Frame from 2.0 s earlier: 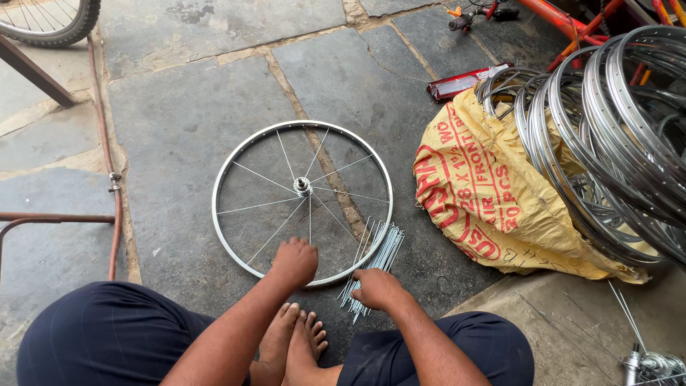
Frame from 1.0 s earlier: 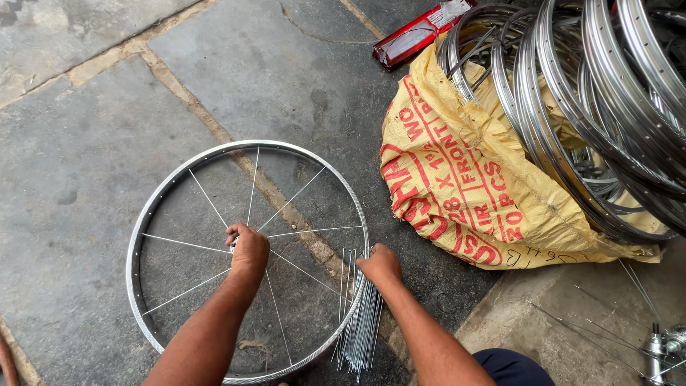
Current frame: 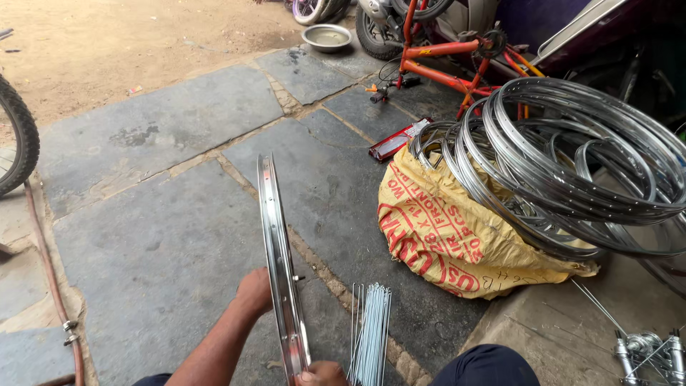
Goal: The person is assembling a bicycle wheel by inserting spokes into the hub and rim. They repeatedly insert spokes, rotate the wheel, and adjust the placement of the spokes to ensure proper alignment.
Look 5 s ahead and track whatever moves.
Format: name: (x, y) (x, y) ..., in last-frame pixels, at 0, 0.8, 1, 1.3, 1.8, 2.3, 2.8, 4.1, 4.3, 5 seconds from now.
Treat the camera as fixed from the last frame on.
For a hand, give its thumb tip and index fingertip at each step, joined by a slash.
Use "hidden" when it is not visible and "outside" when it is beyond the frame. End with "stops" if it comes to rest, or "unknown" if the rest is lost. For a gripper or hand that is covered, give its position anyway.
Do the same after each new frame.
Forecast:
partly spoked silver bicycle wheel: (282, 277) (299, 288) (283, 270) (284, 285) (314, 284) (319, 276) (315, 279) (301, 282) (310, 287) (306, 300)
left hand: (279, 286)/(276, 284) (285, 301)/(285, 297) (284, 285)/(281, 282) (290, 284)/(288, 288) (305, 288)/(303, 289) (295, 277)/(293, 281) (294, 286)/(293, 287) (288, 302)/(280, 296) (290, 296)/(285, 294) (284, 322)/(280, 316)
right hand: (290, 373)/(304, 336) (287, 243)/(293, 263) (288, 333)/(292, 361) (320, 287)/(312, 311) (305, 232)/(310, 255) (330, 379)/(340, 368) (322, 237)/(323, 250) (337, 381)/(345, 371) (335, 374)/(340, 354) (307, 315)/(313, 304)

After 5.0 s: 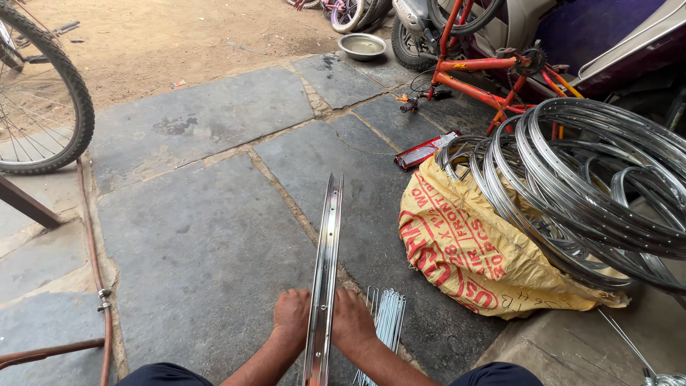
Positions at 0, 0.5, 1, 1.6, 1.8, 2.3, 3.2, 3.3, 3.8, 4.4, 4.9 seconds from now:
partly spoked silver bicycle wheel: (324, 298) (316, 292) (316, 299) (300, 301) (305, 297) (314, 295) (288, 306) (288, 306) (295, 302) (291, 314) (296, 299)
left hand: (301, 318)/(298, 311) (301, 311)/(299, 309) (305, 305)/(308, 307) (294, 318)/(292, 309) (310, 321)/(313, 316) (298, 281)/(303, 267) outside outside outside outside (328, 376)/(340, 380)
right hand: (325, 312)/(331, 301) (320, 327)/(323, 294) (323, 326)/(326, 302) (310, 319)/(316, 295) (313, 317)/(319, 293) (319, 314)/(326, 286) (387, 325)/(393, 329) (390, 327)/(392, 329) (402, 323)/(404, 322) (367, 308)/(394, 294) (390, 294)/(397, 295)

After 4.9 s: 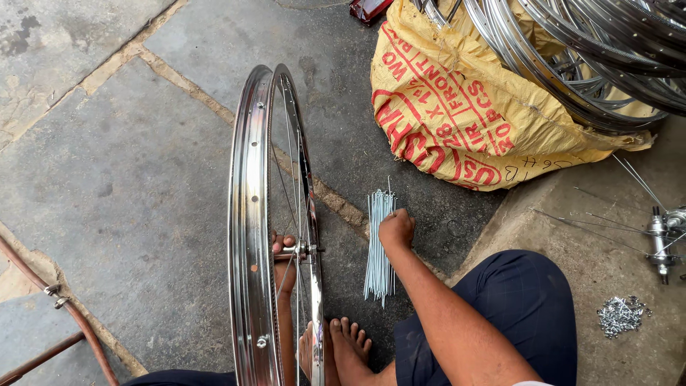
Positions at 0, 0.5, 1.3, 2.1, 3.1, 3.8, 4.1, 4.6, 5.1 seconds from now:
partly spoked silver bicycle wheel: (277, 244) (267, 261) (328, 256) (375, 377) (353, 381) (351, 380) (347, 331) (316, 272) (314, 225)
thin metal spoke: (390, 206) (318, 260) (254, 81) (603, 293) outside (423, 317) hidden hidden hidden
left hand: (335, 314)/(348, 307) (217, 253)/(252, 245) (240, 251)/(274, 245) (423, 287)/(415, 298) (403, 297)/(396, 301) (385, 300)/(392, 289) (363, 313)/(381, 295) (234, 220)/(268, 220) (258, 202)/(287, 200)
right hand: (383, 212)/(391, 210) (324, 255)/(322, 247) (294, 178)/(303, 103) (597, 324)/(590, 306) outside (459, 330)/(462, 309) (539, 241)/(543, 224) outside (338, 262)/(340, 244)

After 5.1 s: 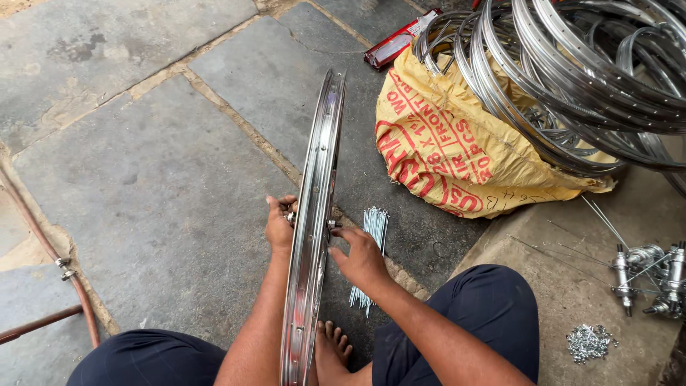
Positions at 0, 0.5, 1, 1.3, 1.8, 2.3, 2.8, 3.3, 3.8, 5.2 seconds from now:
partly spoked silver bicycle wheel: (312, 225) (298, 227) (306, 241) (302, 249) (298, 246) (333, 258) (330, 273) (319, 275) stops
left hand: (266, 198)/(292, 199) (262, 206)/(287, 206) (261, 232)/(286, 231) (262, 238)/(287, 237) (262, 238)/(287, 233) (274, 245)/(298, 242) (262, 247)/(289, 244) stops
right hand: (331, 248)/(334, 234) (327, 273)/(324, 262) (303, 324)/(304, 300) (300, 334)/(295, 306) (295, 303)/(284, 293) (287, 304)/(290, 280) (297, 269)/(305, 265) (305, 298)/(289, 301) (307, 297)/(280, 294) (310, 289)/(284, 287)

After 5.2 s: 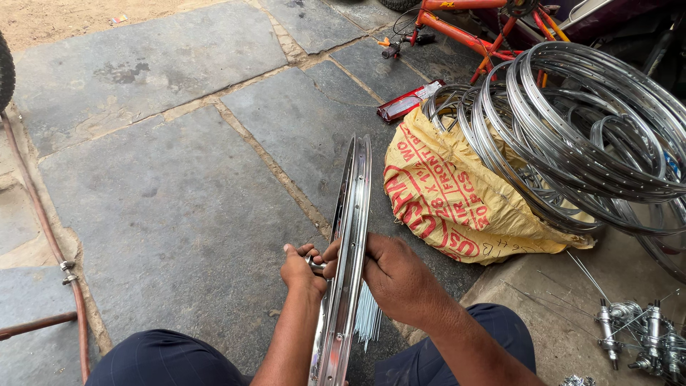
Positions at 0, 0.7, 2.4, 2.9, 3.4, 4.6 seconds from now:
small metal spoke nipple: hidden hidden hidden outside outside (361, 278)
right hand: (353, 256)/(331, 254) (354, 261)/(362, 232) (592, 376)/(597, 371) outside outside (368, 284)/(367, 267)

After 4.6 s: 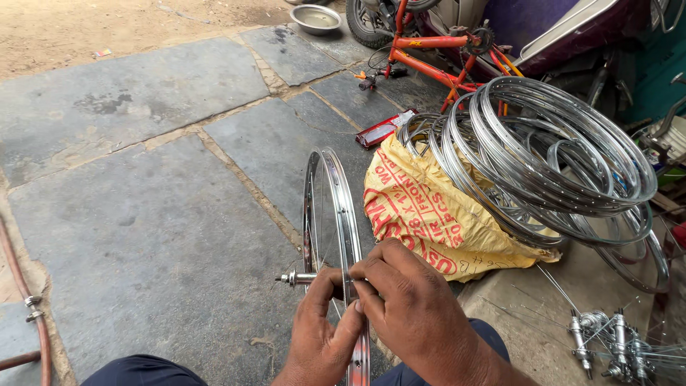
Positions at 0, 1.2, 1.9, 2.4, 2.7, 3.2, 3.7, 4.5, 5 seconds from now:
partly spoked silver bicycle wheel: (334, 273) (337, 273) (334, 272) (335, 270) (333, 272) (330, 267) (311, 249) (327, 254) (317, 245)
left hand: (361, 306)/(354, 287) (360, 311)/(356, 289) (366, 308)/(358, 287) (335, 296)/(347, 288) (332, 296)/(342, 290) (326, 289)/(333, 279) (310, 284)/(313, 271) (322, 286)/(330, 272) (329, 277)/(337, 264)
right hand: (358, 286)/(357, 271) (357, 289)/(355, 278) (360, 295)/(354, 277) (358, 301)/(355, 288) (353, 310)/(356, 301) (349, 306)/(351, 298) (332, 298)/(329, 284) (343, 304)/(336, 290) (331, 314)/(322, 291)

